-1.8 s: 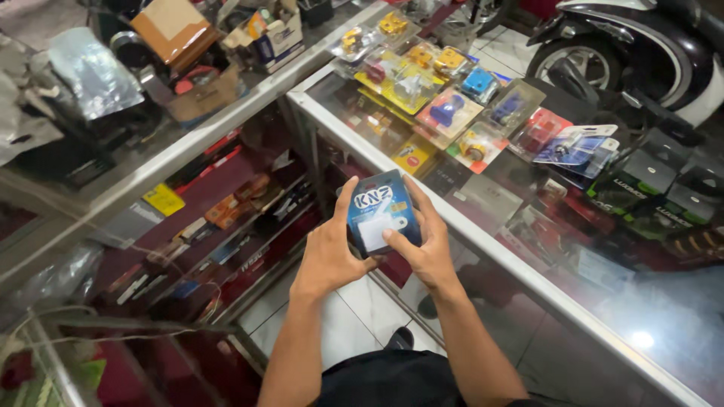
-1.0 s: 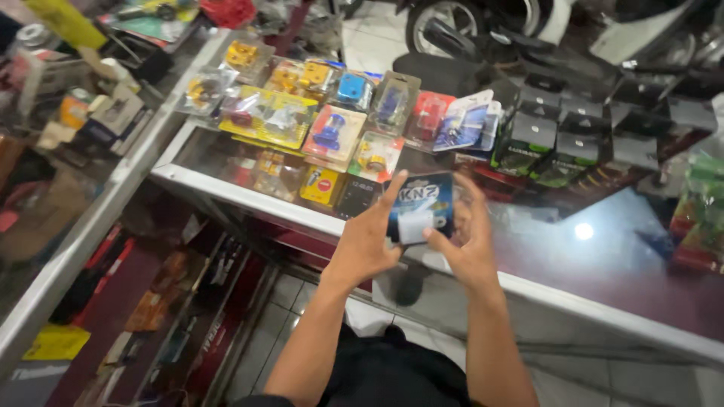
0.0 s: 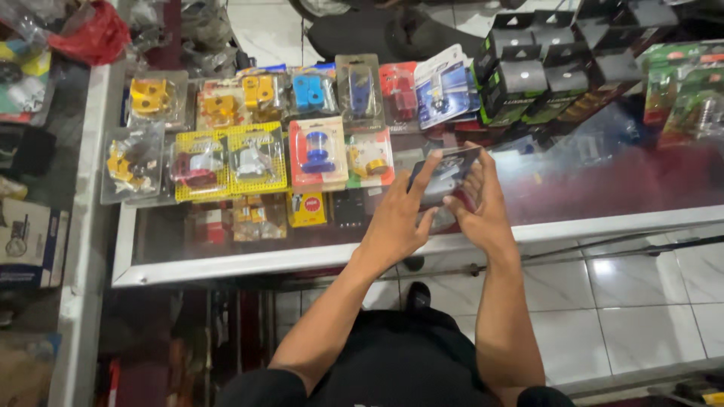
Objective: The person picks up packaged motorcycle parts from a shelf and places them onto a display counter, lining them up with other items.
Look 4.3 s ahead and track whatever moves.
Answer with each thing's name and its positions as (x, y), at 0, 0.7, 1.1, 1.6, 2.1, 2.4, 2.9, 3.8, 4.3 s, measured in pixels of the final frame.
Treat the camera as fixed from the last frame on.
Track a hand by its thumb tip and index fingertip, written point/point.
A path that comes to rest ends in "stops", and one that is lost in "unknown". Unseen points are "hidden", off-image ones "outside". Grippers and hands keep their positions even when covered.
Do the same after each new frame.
blue KNZ blister pack: (445, 177) (480, 159) (486, 163) (499, 168) (490, 168) (490, 170) (492, 169) (484, 166) (490, 164)
left hand: (437, 212)/(433, 151) (440, 209)/(438, 132) (450, 214)/(446, 163) (446, 214)/(448, 165) (400, 182)/(416, 153) (400, 185)/(413, 155) (398, 184)/(411, 156) (403, 184)/(411, 156) (416, 189)/(430, 153)
right hand: (445, 200)/(472, 143) (459, 188)/(477, 133) (463, 204)/(466, 143) (455, 213)/(451, 165) (451, 203)/(450, 158) (449, 203)/(447, 158) (448, 202)/(445, 157) (448, 197)/(444, 152) (424, 128)/(412, 89)

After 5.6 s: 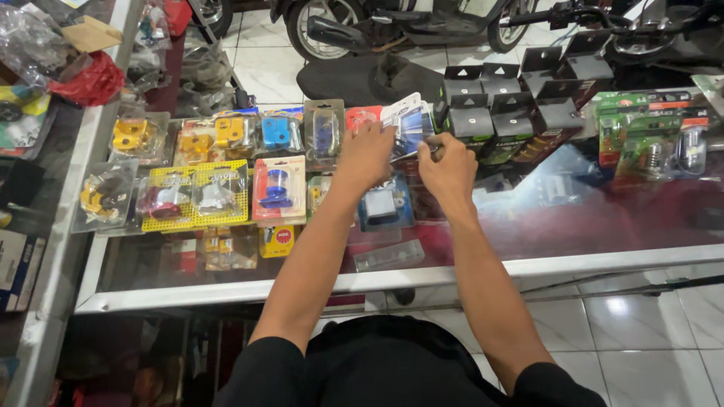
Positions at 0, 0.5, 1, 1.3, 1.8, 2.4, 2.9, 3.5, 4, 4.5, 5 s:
stack of white and blue bulb packs: (407, 125) (402, 124) (385, 124) (385, 123) (387, 122) (386, 125) (387, 120) (389, 121) (393, 121) (402, 121) (394, 121)
left hand: (384, 165)/(390, 131) (390, 167)/(395, 100) (378, 160)/(378, 104) (380, 159)/(378, 105) (384, 162)/(381, 107) (362, 148)/(364, 119) (358, 149)/(358, 127) (361, 152)/(361, 129) (361, 148)/(362, 128) (341, 153)/(343, 129) (363, 147)/(365, 134)
right hand: (421, 145)/(431, 139) (420, 161)/(419, 141) (400, 155)/(403, 158) (399, 157)/(401, 153) (401, 159)/(404, 143) (390, 137)/(388, 125) (381, 143)/(376, 129) (383, 145)/(374, 126) (386, 144)/(382, 130) (369, 151)/(362, 130) (389, 147)/(382, 129)

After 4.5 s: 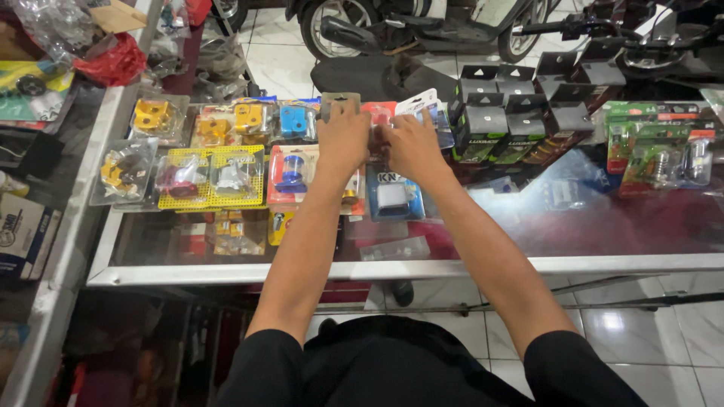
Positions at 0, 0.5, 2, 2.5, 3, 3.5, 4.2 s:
stack of white and blue bulb packs: (425, 122) (417, 121) (413, 162) hidden hidden hidden hidden
left hand: (360, 149)/(363, 126) (382, 145)/(385, 132) (511, 310)/(536, 281) outside outside outside outside
right hand: (387, 149)/(382, 128) (408, 147)/(403, 128) (524, 321)/(538, 293) outside outside outside outside

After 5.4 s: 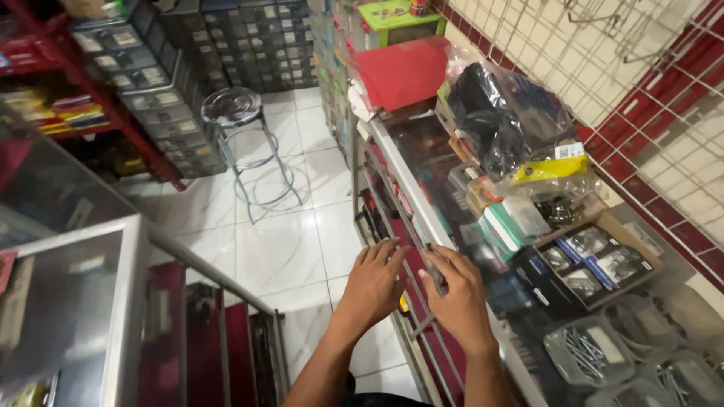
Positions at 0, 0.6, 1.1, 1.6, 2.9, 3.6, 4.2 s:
left hand: (401, 280)/(405, 248) (350, 172)/(354, 141) (349, 117)/(352, 89) (388, 38)/(396, 7) outside outside outside
right hand: (423, 272)/(425, 251) (368, 165)/(371, 148) (373, 105)/(377, 88) outside outside outside outside

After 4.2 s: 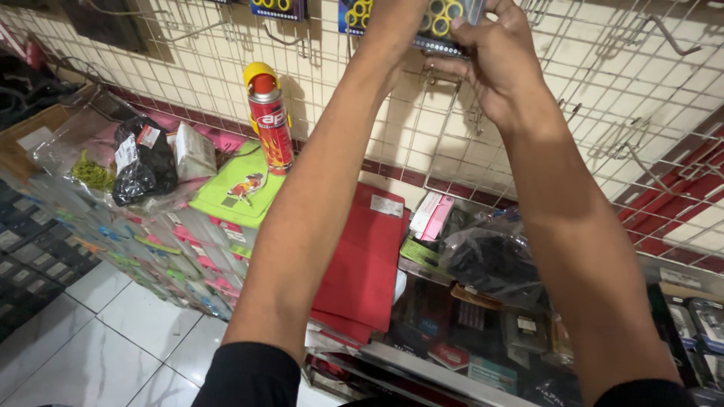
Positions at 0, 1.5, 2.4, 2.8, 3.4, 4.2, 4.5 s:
pack of yellow roller weights: (446, 9) (458, 31) (338, 331) outside outside hidden hidden
left hand: outside/(427, 7) (424, 18)/(416, 20) (314, 344)/(316, 313) outside outside unknown
right hand: (459, 21)/outside (482, 26)/outside (353, 363)/(358, 291) outside/(295, 402) outside unknown

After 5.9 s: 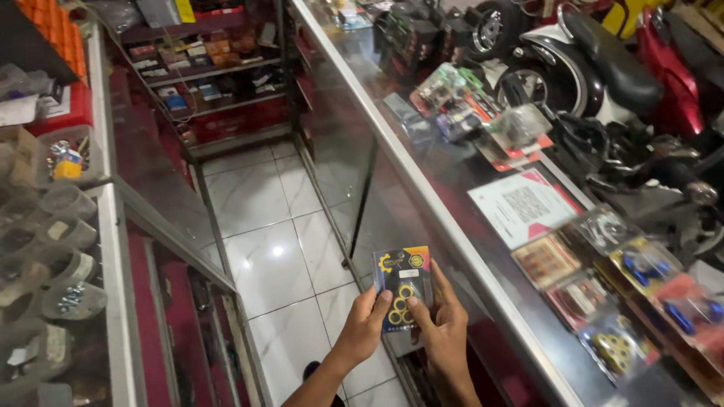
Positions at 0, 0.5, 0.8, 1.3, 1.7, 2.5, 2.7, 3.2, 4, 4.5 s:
pack of yellow roller weights: (402, 288) (317, 216) (282, 193) (243, 149) (236, 115) (228, 64) (216, 41) (222, 29) (222, 3) outside
left hand: (390, 290)/(402, 292) (305, 218)/(321, 220) (271, 195)/(288, 195) (234, 154)/(250, 156) (228, 124)/(243, 130) (223, 71)/(237, 79) (209, 44)/(224, 50) (214, 33)/(224, 43) (219, 26)/(224, 31) outside
right hand: (410, 300)/(431, 263) (320, 223)/(342, 192) (284, 195)/(302, 166) (244, 146)/(257, 121) (237, 111)/(248, 86) (228, 59)/(239, 40) (221, 36)/(228, 23) (225, 10)/outside outside outside

